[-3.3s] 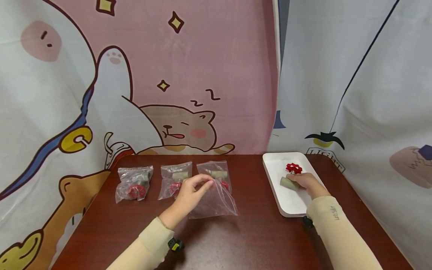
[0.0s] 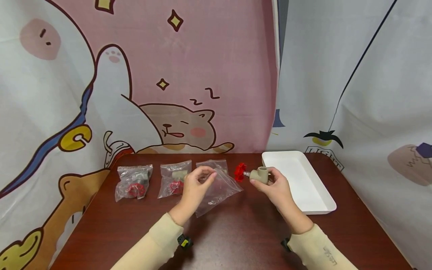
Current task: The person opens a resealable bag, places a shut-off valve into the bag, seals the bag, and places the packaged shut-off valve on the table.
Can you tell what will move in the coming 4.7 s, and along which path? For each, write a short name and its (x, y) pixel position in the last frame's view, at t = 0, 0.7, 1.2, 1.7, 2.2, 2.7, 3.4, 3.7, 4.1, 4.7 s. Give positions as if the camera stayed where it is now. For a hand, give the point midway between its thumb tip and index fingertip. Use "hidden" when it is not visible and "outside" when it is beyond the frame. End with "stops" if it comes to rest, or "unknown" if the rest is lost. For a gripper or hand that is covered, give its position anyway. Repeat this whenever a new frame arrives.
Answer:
beige shut-off valve with red handwheel: (252, 174) (243, 174) (239, 178) (236, 182) (234, 185) (233, 187) (227, 188) (226, 186) (224, 187) (226, 192)
right hand: (261, 177) (251, 180) (246, 183) (243, 187) (242, 187) (240, 185) (231, 188) (228, 185) (226, 183) (235, 192)

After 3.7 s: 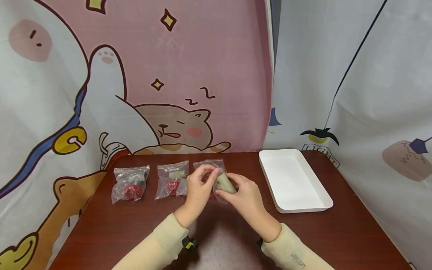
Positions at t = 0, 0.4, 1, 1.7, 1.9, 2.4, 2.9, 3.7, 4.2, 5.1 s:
beige shut-off valve with red handwheel: (222, 186) (221, 187) (223, 192) (219, 204) (220, 206) stops
clear resealable plastic bag: (210, 191) (209, 191) (213, 192) (217, 195) (218, 196) (218, 197) (221, 199) stops
left hand: (222, 171) (219, 170) (215, 170) (216, 175) (217, 176) (219, 177) (225, 179) stops
right hand: (224, 185) (223, 183) (231, 191) (239, 193) (240, 194) (239, 191) (229, 184) (228, 182) (229, 183) (237, 187)

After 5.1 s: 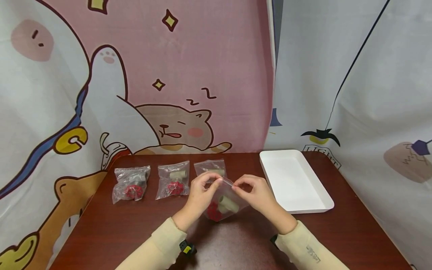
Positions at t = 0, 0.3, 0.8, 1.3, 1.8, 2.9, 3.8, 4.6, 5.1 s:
left hand: (227, 181) (226, 181) (224, 180) (225, 180) (224, 179) (222, 178) (222, 177) (224, 199) (226, 197)
right hand: (237, 188) (238, 189) (243, 192) (244, 193) (250, 195) (255, 197) (255, 197) (257, 195) (259, 195)

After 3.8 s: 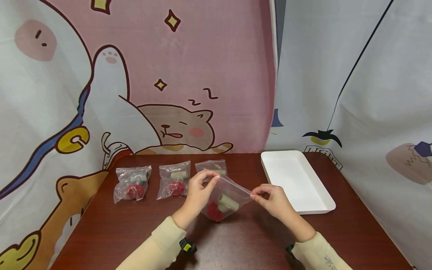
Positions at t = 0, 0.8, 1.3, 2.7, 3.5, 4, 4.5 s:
beige shut-off valve with red handwheel: (223, 207) (225, 208) (225, 207) (250, 192) (254, 184) stops
clear resealable plastic bag: (224, 199) (227, 199) (228, 199) (248, 182) (248, 178) stops
left hand: (224, 177) (226, 199) (227, 197) (244, 176) (247, 171) (249, 173) (248, 175)
right hand: (256, 197) (258, 196) (260, 196) (336, 196) (338, 199) stops

